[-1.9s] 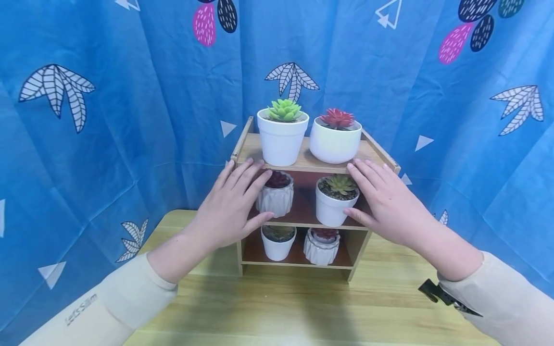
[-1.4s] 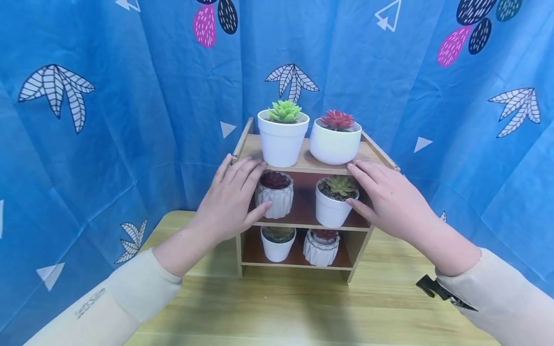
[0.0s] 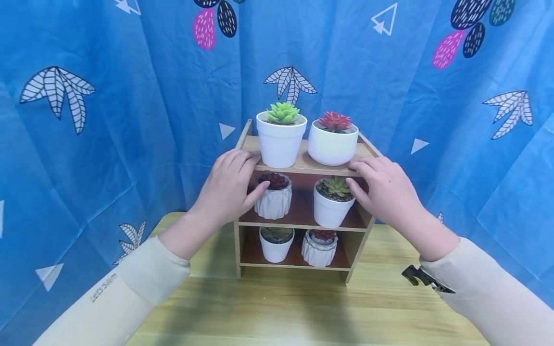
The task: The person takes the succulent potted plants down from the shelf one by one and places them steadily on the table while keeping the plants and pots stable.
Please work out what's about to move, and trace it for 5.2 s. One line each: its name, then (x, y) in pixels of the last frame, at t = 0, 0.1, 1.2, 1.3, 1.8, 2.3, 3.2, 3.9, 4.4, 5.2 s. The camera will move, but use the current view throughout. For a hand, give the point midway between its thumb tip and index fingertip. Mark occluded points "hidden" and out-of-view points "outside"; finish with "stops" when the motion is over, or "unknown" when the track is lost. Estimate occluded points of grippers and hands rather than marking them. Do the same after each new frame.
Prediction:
right hand: (346, 174) (346, 173) (345, 169) (345, 168) (344, 169) (344, 167) (345, 156) (347, 142) (345, 137) (342, 132)

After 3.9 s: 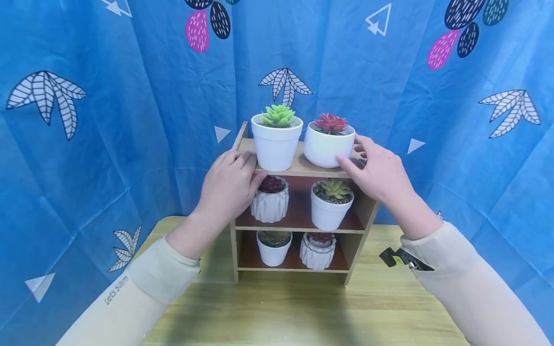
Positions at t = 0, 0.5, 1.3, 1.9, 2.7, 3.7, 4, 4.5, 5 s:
red succulent in round white pot: (329, 144) (329, 144) (329, 144) (329, 144) (329, 144) (333, 147) (335, 149) (342, 153) (348, 158)
right hand: (342, 144) (341, 139) (337, 134) (333, 134) (330, 133) (334, 136) (336, 138) (342, 141) (349, 147)

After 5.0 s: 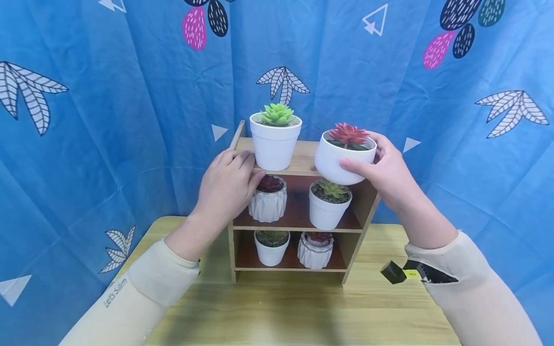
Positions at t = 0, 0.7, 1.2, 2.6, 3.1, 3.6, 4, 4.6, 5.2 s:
red succulent in round white pot: (345, 157) (359, 164) (367, 174) (383, 200) (383, 205) (384, 213) (385, 217) (387, 225) (388, 233)
right hand: (347, 145) (361, 152) (370, 162) (386, 193) (386, 198) (388, 205) (387, 211) (388, 220) (389, 226)

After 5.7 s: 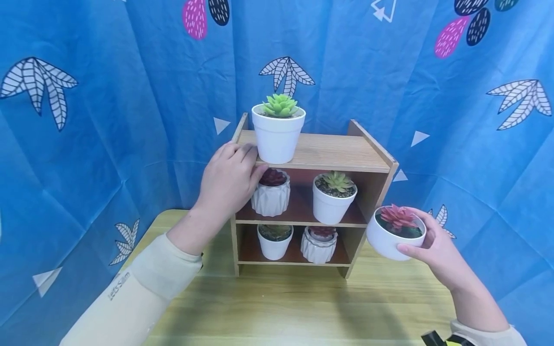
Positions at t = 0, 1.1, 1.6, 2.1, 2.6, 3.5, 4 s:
red succulent in round white pot: (396, 234) (396, 238) (392, 240) (392, 242) (389, 244) (382, 247) (379, 250)
right hand: (398, 228) (396, 234) (394, 236) (391, 237) (389, 241) (382, 243) (379, 244)

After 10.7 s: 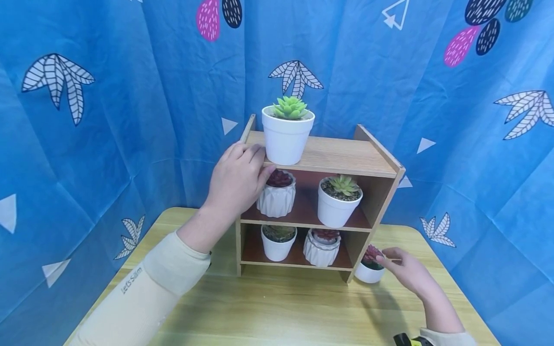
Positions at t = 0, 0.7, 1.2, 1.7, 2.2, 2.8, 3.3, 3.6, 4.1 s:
right hand: (378, 255) (382, 243) (382, 231) (382, 218) (382, 211) (385, 205) (387, 196) (376, 185) (365, 169)

